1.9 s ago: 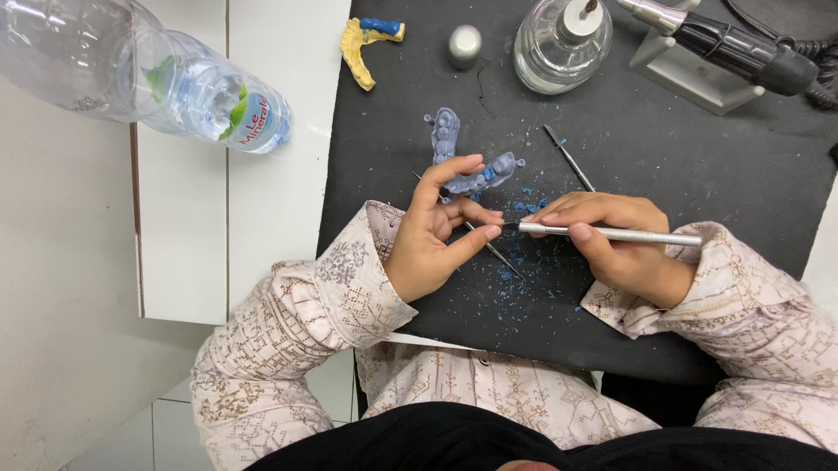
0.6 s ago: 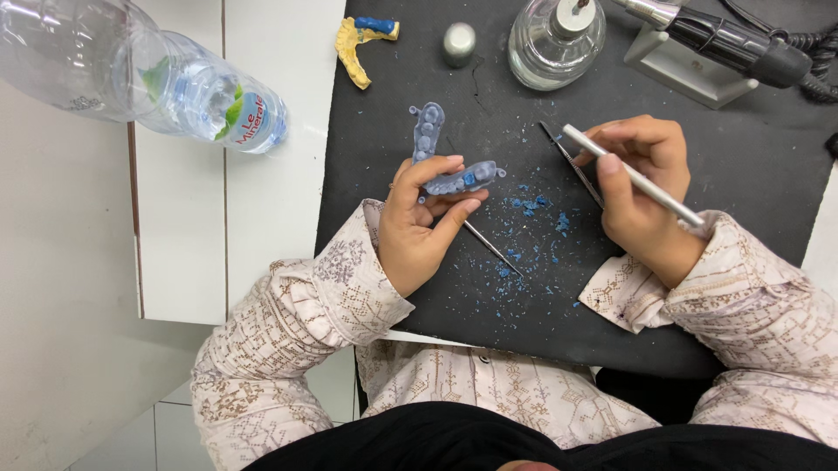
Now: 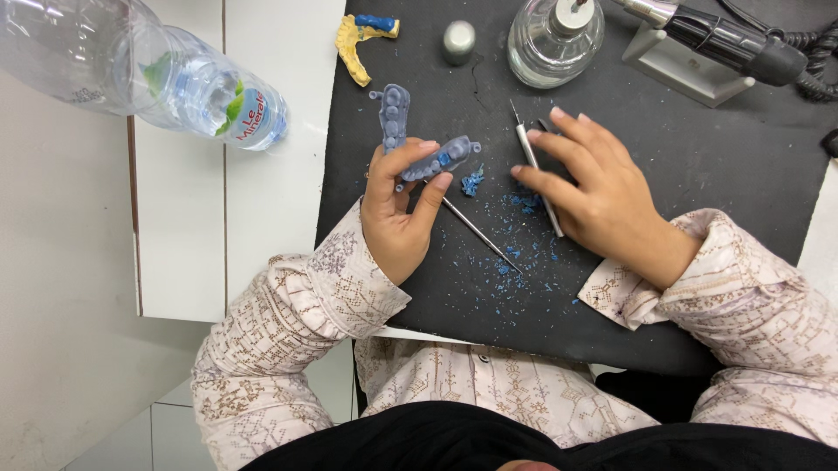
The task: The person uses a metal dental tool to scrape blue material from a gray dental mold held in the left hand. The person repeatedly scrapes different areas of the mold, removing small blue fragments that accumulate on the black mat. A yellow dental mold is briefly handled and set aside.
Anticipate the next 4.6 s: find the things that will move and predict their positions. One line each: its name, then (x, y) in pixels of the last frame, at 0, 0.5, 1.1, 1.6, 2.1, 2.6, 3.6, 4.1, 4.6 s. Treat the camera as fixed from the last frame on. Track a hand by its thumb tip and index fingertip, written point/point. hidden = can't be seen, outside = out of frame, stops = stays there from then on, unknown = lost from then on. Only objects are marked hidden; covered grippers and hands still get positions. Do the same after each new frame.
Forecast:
gray dental arch mold: (412, 154) (427, 173) (431, 183) (409, 185) (396, 188) (387, 178) (383, 177) stops
metal dental probe with hooked tips: (469, 225) (489, 227) (509, 215) (502, 208) (504, 222) (519, 222) (550, 228) (528, 238) (530, 239)
left hand: (446, 183)/(430, 147) (462, 200)/(453, 175) (466, 211)/(453, 190) (449, 208)/(408, 165) (437, 213)/(366, 158) (431, 198)/(356, 147) (426, 190)/(355, 144) stops
right hand: (538, 186)/(519, 170) (496, 247)/(493, 226) (519, 236)/(494, 214) (521, 233)/(491, 208) (530, 233)/(501, 191) (552, 244)/(529, 207) (575, 207)/(559, 196) (564, 243)/(525, 246) (547, 252)/(517, 254)

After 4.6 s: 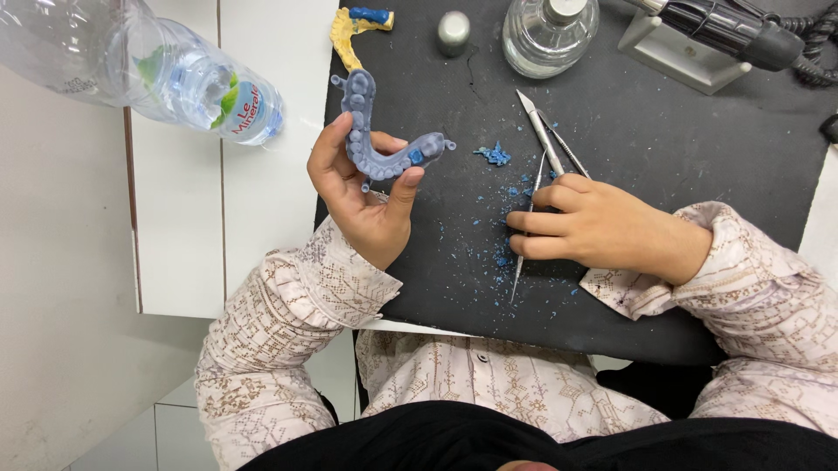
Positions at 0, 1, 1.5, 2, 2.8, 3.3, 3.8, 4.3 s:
metal dental probe with hooked tips: (528, 226) (678, 122) (683, 129) (644, 162) (645, 173) (647, 174) (643, 173) (659, 166)
right hand: (546, 240)/(515, 241) (649, 121)/(682, 112) (659, 123)/(693, 114) (631, 154)/(657, 153) (617, 158)/(636, 168) (623, 161)/(646, 174) (614, 159)/(636, 172) (633, 152)/(664, 156)

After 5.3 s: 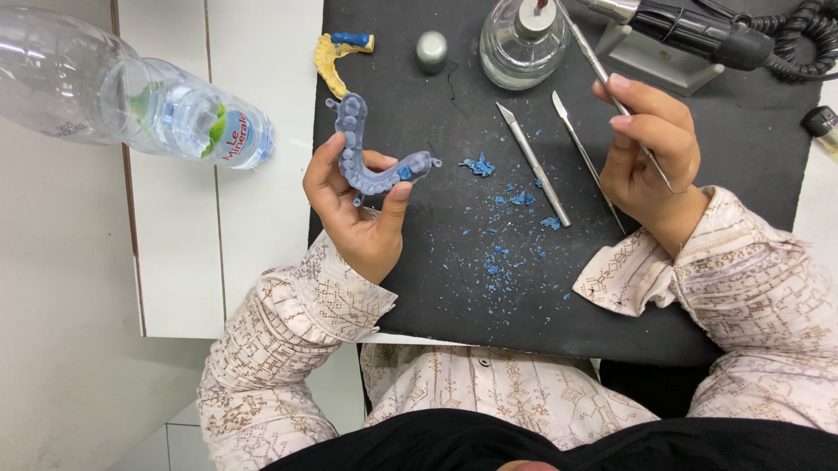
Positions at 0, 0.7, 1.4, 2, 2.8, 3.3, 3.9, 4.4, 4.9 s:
gray dental arch mold: (367, 175) (368, 176) (374, 173) (397, 167) (407, 174) stops
metal dental probe with hooked tips: (615, 101) (614, 99) (611, 102) (580, 201) (553, 251) stops
left hand: (406, 184)/(341, 144) (408, 185)/(344, 142) (415, 186)/(351, 144) (430, 185)/(373, 128) (443, 202)/(390, 135) stops
right hand: (617, 117)/(626, 115) (615, 116)/(625, 113) (611, 117)/(618, 116) (584, 248)/(606, 240) (566, 281)/(574, 273) stops

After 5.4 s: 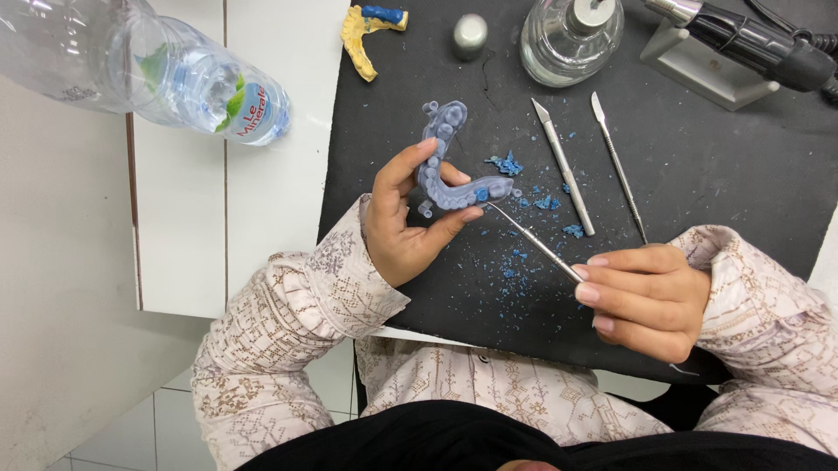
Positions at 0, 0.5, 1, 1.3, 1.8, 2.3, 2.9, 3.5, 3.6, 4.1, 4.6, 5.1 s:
gray dental arch mold: (441, 184) (441, 185) (445, 190) (443, 188) (443, 189) (443, 188) (442, 186) (442, 186) (442, 186) (438, 184) (443, 164) (452, 172)
metal dental probe with hooked tips: (587, 284) (586, 284) (636, 181) (661, 106) (660, 101) (658, 104) (640, 189) (616, 208) (613, 209) (619, 218) (612, 246) (596, 265)
left hand: (474, 213)/(432, 144) (474, 213)/(432, 144) (472, 214)/(434, 158) (473, 211)/(432, 155) (471, 212)/(432, 155) (472, 211)/(432, 152) (469, 209)/(429, 150) (470, 208)/(428, 150) (471, 208)/(429, 150) (470, 205)/(427, 146) (467, 190)/(432, 126) (478, 200)/(445, 134)
right hand: (595, 310)/(612, 312) (596, 311)/(615, 311) (628, 221)/(642, 225) (666, 156)/(665, 140) (659, 146)/(661, 120) (656, 149)/(658, 124) (655, 192)/(667, 196) (615, 211)/(622, 206) (612, 213)/(620, 208) (626, 222)/(635, 222) (608, 248)/(655, 282) (594, 271)/(638, 298)

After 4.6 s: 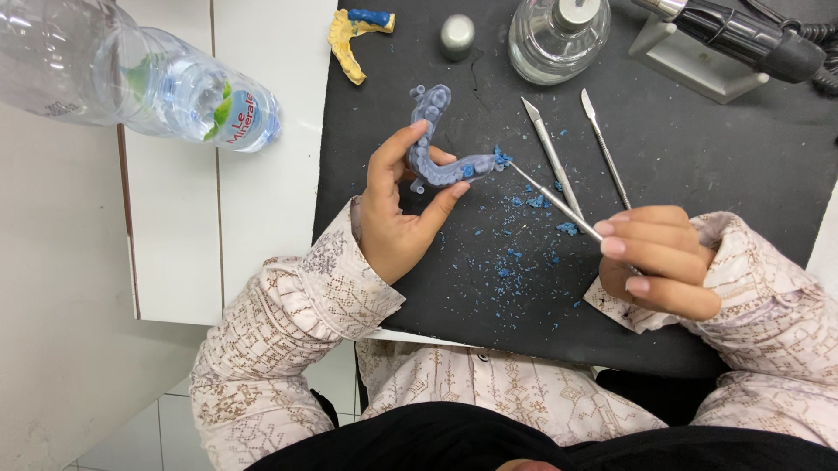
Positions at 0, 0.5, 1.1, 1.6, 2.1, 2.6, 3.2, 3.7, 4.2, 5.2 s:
gray dental arch mold: (432, 164) (441, 171) (441, 172) (442, 172) (442, 173) (444, 173) (443, 174) (442, 173) (444, 176) (444, 186)
metal dental probe with hooked tips: (602, 241) (587, 260) (586, 261) (585, 262) (582, 262) (585, 263) (584, 263) (659, 147) (657, 111) (651, 106)
left hand: (457, 188)/(419, 126) (468, 198)/(432, 133) (469, 199)/(434, 136) (470, 199)/(435, 136) (470, 201)/(436, 135) (470, 200)/(436, 137) (470, 200)/(436, 137) (467, 198)/(435, 136) (464, 200)/(433, 140) (464, 210)/(430, 157)
right hand: (599, 243)/(646, 275) (586, 266)/(630, 291) (583, 265)/(626, 291) (586, 269)/(626, 292) (586, 268)/(623, 292) (587, 266)/(626, 293) (588, 269)/(625, 292) (651, 185)/(663, 184) (665, 151)/(662, 143) (661, 148)/(657, 141)

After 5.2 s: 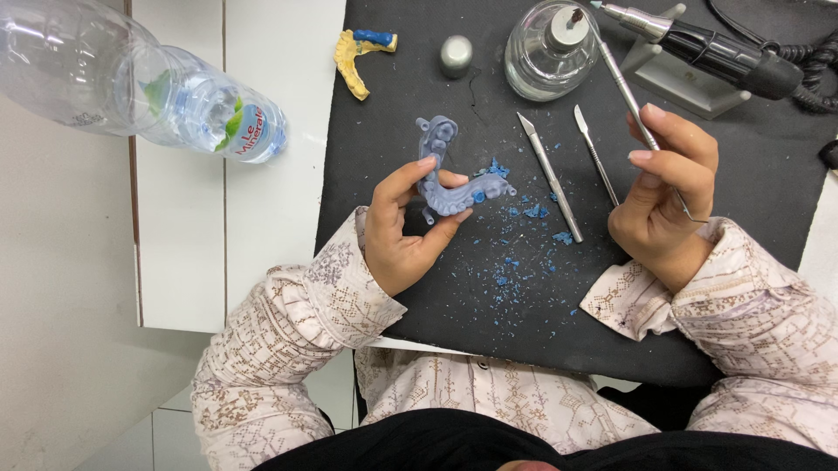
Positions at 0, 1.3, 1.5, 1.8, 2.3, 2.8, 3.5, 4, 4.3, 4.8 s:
gray dental arch mold: (444, 191) (439, 199) (441, 206) (441, 212) (440, 211) (441, 211) (441, 212) (441, 212) (442, 212) (415, 171)
metal dental probe with hooked tips: (638, 116) (646, 120) (626, 214) (595, 287) (590, 284) (592, 284) (592, 285) (589, 284) (592, 285) (654, 175)
left hand: (463, 214)/(431, 162) (463, 218)/(428, 177) (467, 227)/(431, 184) (469, 232)/(427, 192) (470, 230)/(427, 191) (470, 231)/(427, 189) (470, 230)/(427, 191) (470, 231)/(429, 191) (471, 231)/(430, 191) (444, 194)/(399, 150)
right hand: (648, 155)/(644, 149) (660, 164)/(655, 159) (627, 254)/(641, 259) (622, 326)/(636, 320) (592, 300)/(627, 311) (600, 313)/(630, 312) (601, 313)/(630, 314) (588, 297)/(626, 311) (593, 303)/(627, 312) (674, 208)/(679, 198)

